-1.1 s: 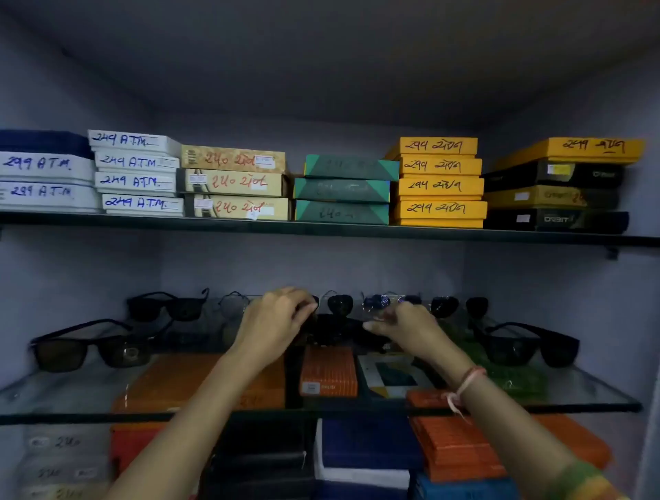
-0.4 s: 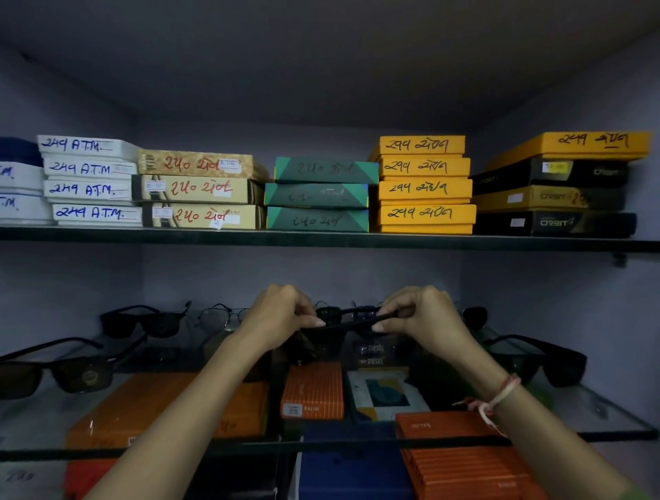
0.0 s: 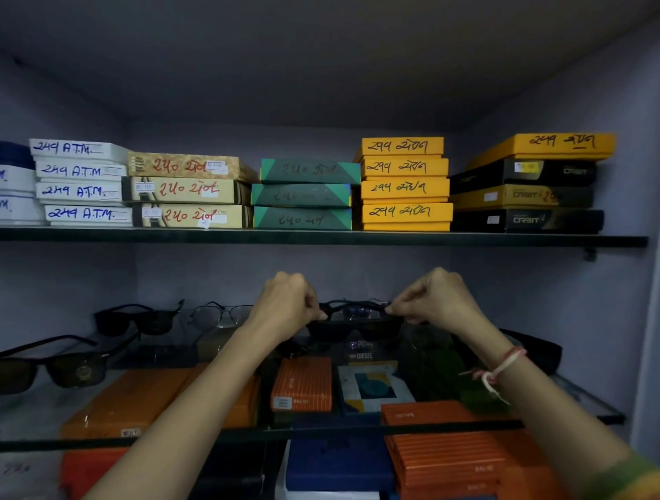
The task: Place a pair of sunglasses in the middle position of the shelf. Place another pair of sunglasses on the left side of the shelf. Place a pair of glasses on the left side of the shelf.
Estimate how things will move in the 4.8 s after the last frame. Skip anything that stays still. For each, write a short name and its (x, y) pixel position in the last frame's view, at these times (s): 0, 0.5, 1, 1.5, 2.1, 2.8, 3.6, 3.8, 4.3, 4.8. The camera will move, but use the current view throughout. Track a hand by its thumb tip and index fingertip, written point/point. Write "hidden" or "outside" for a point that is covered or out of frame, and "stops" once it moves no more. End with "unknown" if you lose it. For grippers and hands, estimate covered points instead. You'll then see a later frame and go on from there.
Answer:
black sunglasses: (354, 327) (385, 348) (391, 352) stops
brown-tinted sunglasses: (289, 345) (289, 345) (289, 345) (251, 343) (264, 337) (294, 357) stops
dark sunglasses with olive-brown lenses: hidden (238, 357) (238, 357) (238, 357) (238, 357) (231, 349) (222, 340) (232, 332) (221, 326) (227, 347)
left hand: (328, 313)/(316, 312) (347, 328)/(339, 331) (307, 323)/(290, 323) (247, 346)/(236, 327) (251, 321)/(247, 314) (258, 334)/(249, 339) (191, 325)/(185, 316) (186, 311)/(190, 306) (166, 302)/(165, 308) (147, 319)/(140, 322)
right hand: (386, 311)/(394, 309) (421, 327)/(432, 327) (382, 307)/(384, 302) (278, 351)/(302, 328) (296, 319)/(300, 318) (330, 332)/(342, 332) (277, 308)/(286, 306) (242, 296)/(243, 287) (212, 316)/(223, 313) (239, 318)/(242, 319)

